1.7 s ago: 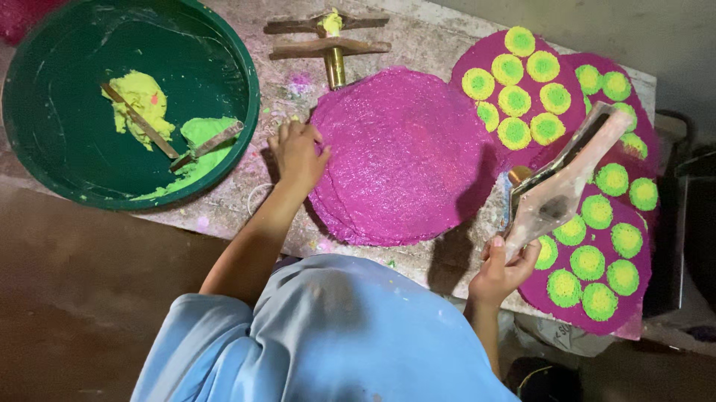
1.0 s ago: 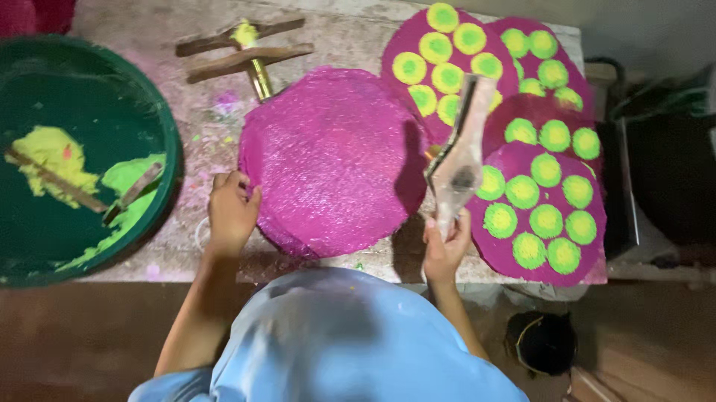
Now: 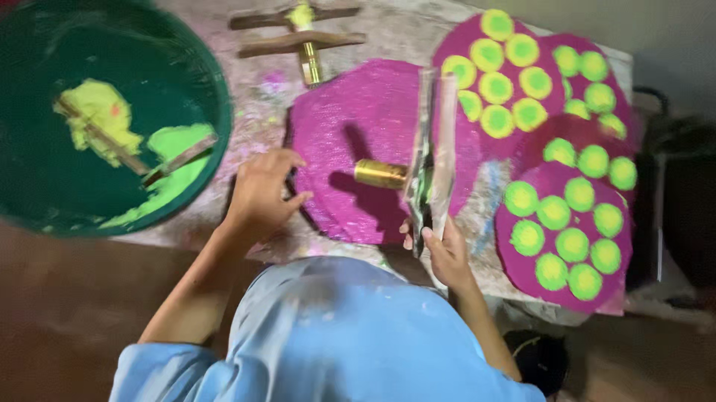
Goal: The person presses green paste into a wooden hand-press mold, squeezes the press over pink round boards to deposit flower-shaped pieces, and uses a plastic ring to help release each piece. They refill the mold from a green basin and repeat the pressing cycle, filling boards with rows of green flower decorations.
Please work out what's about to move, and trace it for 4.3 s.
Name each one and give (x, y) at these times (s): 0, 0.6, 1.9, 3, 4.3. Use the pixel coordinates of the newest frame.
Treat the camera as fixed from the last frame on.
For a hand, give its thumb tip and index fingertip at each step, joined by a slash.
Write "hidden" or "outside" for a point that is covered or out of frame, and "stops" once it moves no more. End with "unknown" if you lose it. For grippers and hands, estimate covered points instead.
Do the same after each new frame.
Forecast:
wooden press mold with brass barrel: (412, 176) (415, 175) outside (75, 187) (99, 206)
wooden press handle with white plunger: (443, 168) (457, 163) (184, 241) (50, 100) (64, 135)
white plastic ring: (270, 203) (299, 193) hidden hidden (326, 176)
yellow paste spatula: (103, 137) (103, 137) (103, 137) (75, 83) (39, 41)
left hand: (300, 197)/(293, 167) (292, 224)/(291, 214) (48, 248)/(91, 220) (113, 163)/(59, 136) (68, 179)/(69, 149)
right hand: (427, 230)/(419, 214) (436, 230)/(419, 207) (222, 207)/(218, 184) (121, 69)/(127, 66) (261, 166)/(266, 166)

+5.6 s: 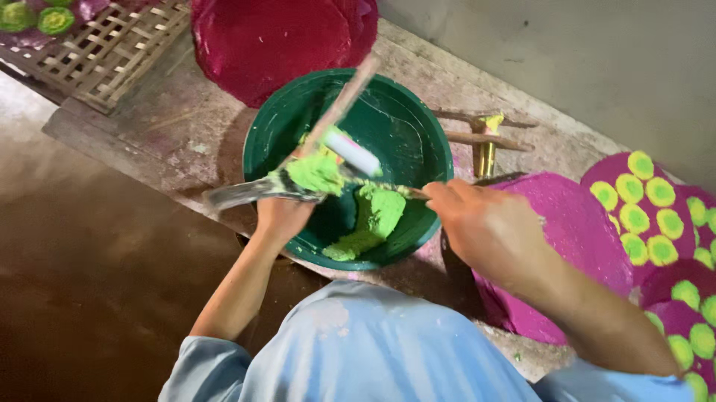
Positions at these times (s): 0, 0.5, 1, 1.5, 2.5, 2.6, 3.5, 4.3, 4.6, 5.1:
wooden press mold with brass barrel: (304, 183) (323, 163) (354, 188) (325, 171) (335, 203) (303, 182) (264, 136) (493, 318) (513, 343) (514, 312)
wooden press handle with white plunger: (322, 132) (316, 84) (373, 133) (349, 129) (369, 158) (324, 134) (267, 81) (621, 386) (620, 400) (576, 320)
green paste spatula: (392, 189) (390, 178) (404, 184) (412, 173) (366, 201) (405, 197) (374, 210) (404, 232) stops
left hand: (329, 191)/(323, 154) (330, 167)/(320, 131) (346, 181)/(334, 138) (345, 187)/(337, 152) (336, 202)/(335, 160) (322, 187)/(315, 150) (295, 144)/(256, 105) (505, 338)/(497, 311) (526, 370)/(530, 344) (540, 253)/(600, 215)
right hand: (438, 214)/(420, 195) (395, 202)/(381, 175) (421, 189)/(411, 184) (444, 186)/(431, 169) (397, 231)/(383, 208) (431, 231)/(411, 199) (388, 231)/(374, 212) (599, 394)/(629, 358) outside/(628, 384) (634, 376)/(547, 352)

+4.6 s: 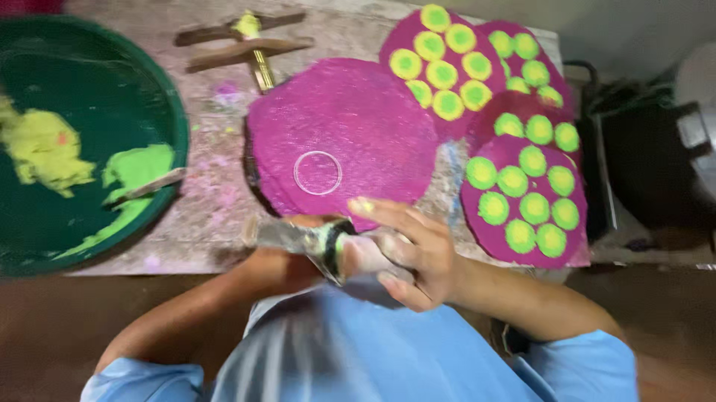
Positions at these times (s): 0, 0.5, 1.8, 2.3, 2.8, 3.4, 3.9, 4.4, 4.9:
wooden press mold with brass barrel: (331, 246) (341, 214) (340, 173) (314, 165) (425, 171) (428, 190) (428, 180) (358, 189) (314, 164)
wooden press handle with white plunger: (378, 257) (397, 195) (363, 151) (337, 147) (479, 154) (488, 196) (485, 186) (406, 179) (334, 140)
white plastic ring: (318, 173) (318, 173) (318, 173) (318, 173) (324, 178) (303, 133) (308, 161) (312, 170) (312, 170)
left hand: (348, 265)/(351, 238) (243, 145)/(314, 77) (260, 103)/(276, 97) (232, 82)/(252, 84) (331, 199)/(325, 136) (279, 138)/(243, 91) (299, 191)/(304, 182) (275, 135)/(297, 106) (200, 88)/(233, 95)
right hand: (380, 279)/(381, 238) (445, 222)/(390, 236) (398, 170)/(405, 209) (372, 167)/(372, 197) (507, 187)/(459, 192) (500, 234)/(434, 221) (496, 223)/(434, 212) (436, 207)/(402, 221) (368, 153)/(382, 191)

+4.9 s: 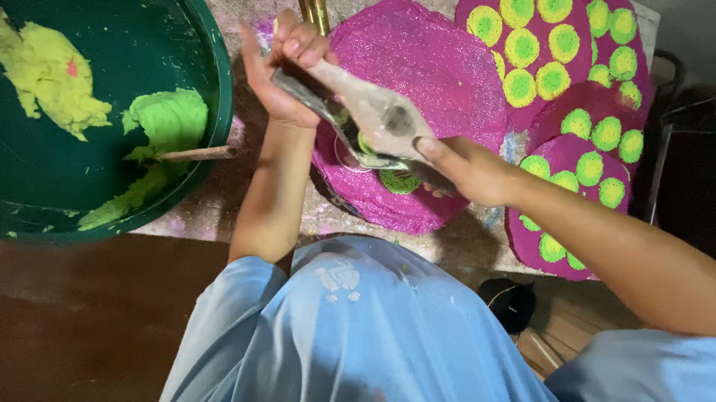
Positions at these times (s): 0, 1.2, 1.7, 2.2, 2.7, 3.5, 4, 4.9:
wooden press mold with brass barrel: (364, 143) (458, 125) (505, 126) (398, 116) (359, 92) (378, 94) (505, 126) (342, 294)
wooden press handle with white plunger: (392, 119) (497, 111) (559, 121) (430, 93) (378, 70) (402, 76) (538, 114) (388, 318)
white plastic ring: (358, 150) (359, 146) (359, 108) (357, 99) (357, 99) (357, 99) (354, 90) (409, 67)
left hand: (242, 25)/(282, 43) (362, 129)/(359, 71) (358, 144)/(350, 63) outside outside/(285, 11) outside/(322, 10) (369, 110)/(339, 34) (347, 315)/(352, 301)
right hand: (428, 143)/(427, 179) (529, 139)/(496, 174) (579, 171)/(497, 167) (459, 108)/(442, 149) (407, 84)/(416, 113) (437, 89)/(441, 108) (539, 169)/(491, 172) (431, 334)/(429, 275)

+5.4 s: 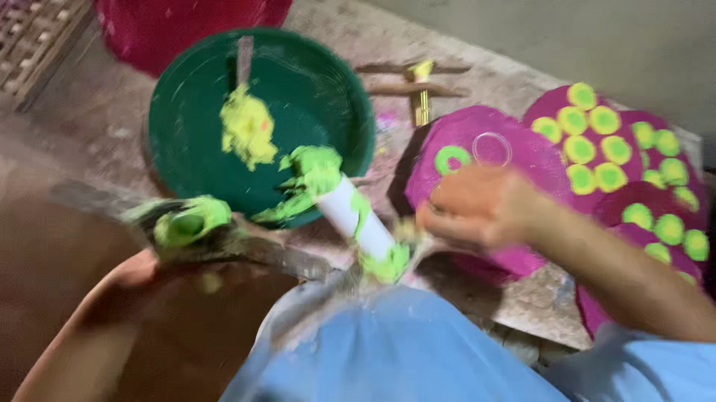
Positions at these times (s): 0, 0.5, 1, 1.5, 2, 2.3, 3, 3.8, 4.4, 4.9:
wooden press mold with brass barrel: (190, 232) (191, 184) (214, 196) (223, 184) (211, 156) (266, 167) (229, 157) (250, 161) (242, 154) (195, 127)
wooden press handle with white plunger: (383, 274) (203, 105) (208, 123) (216, 116) (205, 87) (295, 105) (262, 96) (283, 105) (269, 94) (198, 47)
green paste spatula: (364, 181) (332, 187) (323, 160) (336, 191) (355, 162) (337, 137) (269, 140) (275, 151) (268, 142) (274, 160)
left hand: (261, 288)/(269, 269) (229, 180)/(207, 152) (240, 175)/(212, 151) (244, 167)/(215, 140) (231, 140)/(195, 110) (276, 170)/(257, 122) (255, 160)/(248, 132) (265, 159)/(250, 115) (249, 155)/(236, 109) (225, 111)/(175, 70)
right hand: (430, 226)/(416, 221) (345, 189)/(341, 178) (348, 162)/(352, 164) (357, 204)/(358, 204) (367, 169)/(357, 165) (357, 143)/(347, 137) (311, 151)/(302, 138) (290, 165)/(286, 156) (285, 152)/(279, 143) (290, 174)/(270, 146)

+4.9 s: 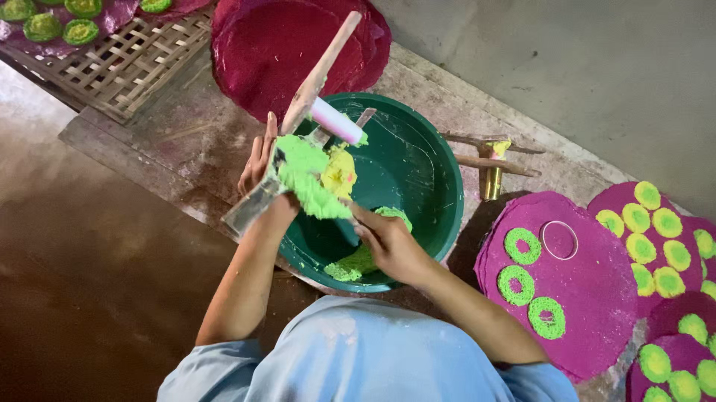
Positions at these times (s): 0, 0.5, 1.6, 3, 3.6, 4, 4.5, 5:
wooden press mold with brass barrel: (285, 171) (294, 159) (423, 331) (600, 309) (523, 316) (532, 297) (512, 281) (502, 272)
wooden press handle with white plunger: (308, 102) (305, 94) (503, 389) (646, 352) (561, 322) (572, 285) (540, 275) (526, 264)
pink round board: (557, 285) (557, 285) (557, 285) (528, 281) (558, 285) stops
green paste spatula: (349, 212) (359, 202) (405, 255) stops
left hand: (315, 160)/(282, 119) (306, 154)/(272, 106) (442, 361)/(447, 337) (453, 291)/(451, 261) (500, 255)/(509, 231) (495, 208)/(509, 214) (469, 203)/(479, 211) (469, 188)/(477, 199)
right hand: (363, 229)/(350, 199) (366, 219)/(353, 192) (487, 394)/(510, 376) (587, 374)/(580, 343) (590, 382)/(533, 365) (597, 318)/(566, 351) (568, 303)/(558, 335) (547, 292)/(535, 315)

